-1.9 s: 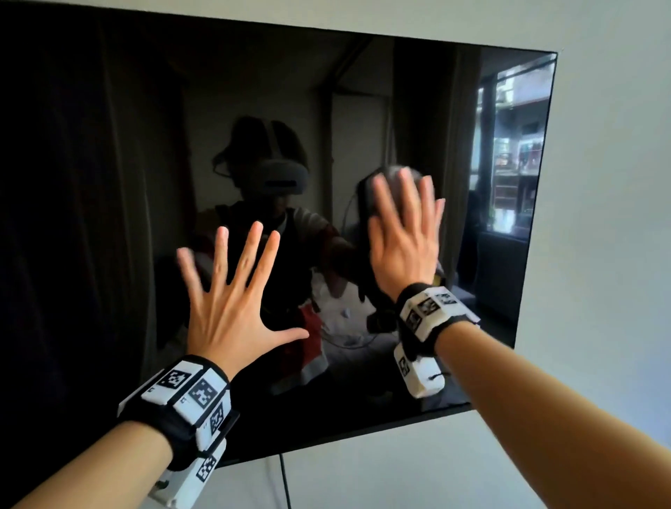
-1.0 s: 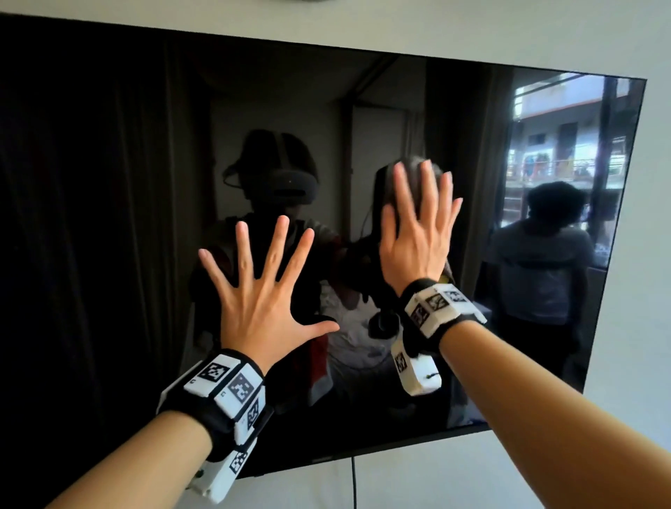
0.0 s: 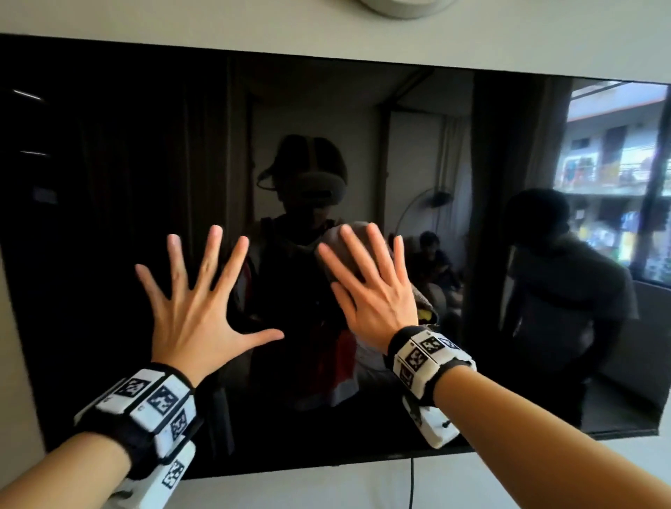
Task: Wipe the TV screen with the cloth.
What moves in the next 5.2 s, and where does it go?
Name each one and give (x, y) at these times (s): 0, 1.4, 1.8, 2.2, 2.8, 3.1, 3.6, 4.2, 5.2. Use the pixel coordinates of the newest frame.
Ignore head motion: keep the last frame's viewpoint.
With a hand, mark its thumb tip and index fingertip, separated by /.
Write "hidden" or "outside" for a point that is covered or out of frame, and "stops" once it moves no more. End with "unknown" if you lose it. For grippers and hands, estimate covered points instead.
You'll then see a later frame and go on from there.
gray cleaning cloth: (363, 258) (189, 213) (139, 256) (142, 306) (190, 335) (222, 345) (270, 321) (310, 321) (410, 355)
left hand: (282, 335)/(241, 241) (142, 362)/(82, 265) (133, 380)/(58, 276) (129, 417)/(66, 310) (175, 452)/(112, 351) (222, 431)/(150, 341) (235, 433)/(171, 346) (297, 412)/(214, 340) (380, 411)/(302, 340)
right hand: (340, 275)/(332, 239) (164, 239)/(151, 196) (120, 278)/(96, 238) (128, 328)/(98, 295) (181, 355)/(147, 334) (218, 358)/(186, 337) (260, 340)/(233, 318) (301, 344)/(274, 322) (401, 371)/(377, 353)

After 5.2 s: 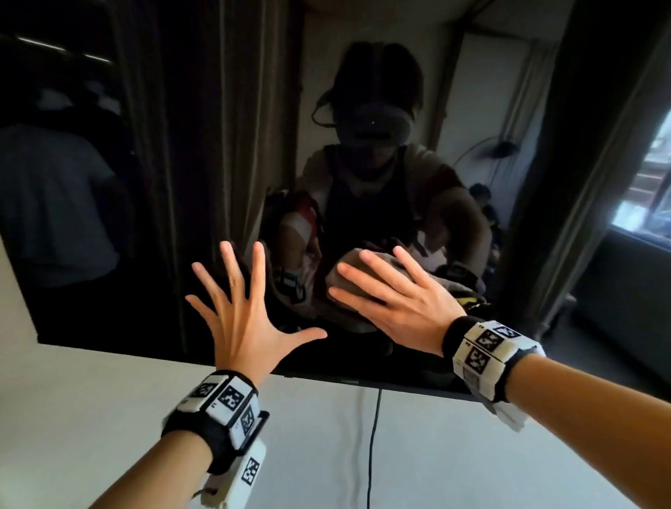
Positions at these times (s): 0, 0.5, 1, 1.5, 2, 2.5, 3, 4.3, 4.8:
gray cleaning cloth: (377, 281) (504, 224) (543, 293) (600, 280) (668, 294) outside (612, 358) (382, 323) (351, 316)
left hand: (331, 332)/(258, 245) (445, 357)/(377, 258) (445, 352)/(376, 261) (508, 336)/(453, 246) (555, 374)/(567, 280) (545, 363)/(564, 278) (532, 371)/(564, 287) (286, 323)/(280, 233) (244, 321)/(228, 237)
right hand: (365, 297)/(337, 272) (474, 254)/(464, 220) (514, 315)/(503, 287) (571, 295)/(563, 267) (621, 302)/(637, 271) (634, 344)/(664, 317) (581, 358)/(599, 333) (363, 324)/(377, 299) (322, 315)/(340, 292)

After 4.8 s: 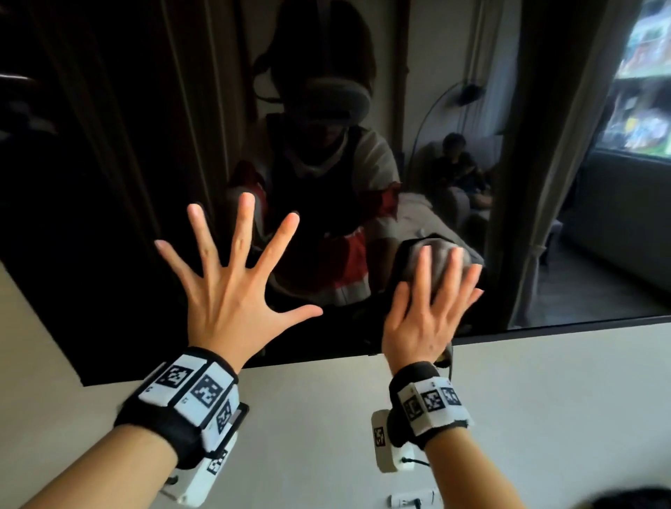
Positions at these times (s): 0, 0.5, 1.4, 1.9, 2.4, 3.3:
gray cleaning cloth: (438, 273) (330, 284) (189, 287) (168, 277) (145, 296) (185, 341)
left hand: (321, 306)/(285, 215) (219, 311)/(173, 213) (144, 347)/(106, 247) (131, 358)/(83, 263) (76, 329)/(18, 283) (77, 372)/(44, 332)
right hand: (403, 280)/(418, 250) (294, 294)/(304, 262) (171, 298)/(163, 264) (158, 294)/(130, 265) (138, 316)/(100, 290) (207, 367)/(135, 355)

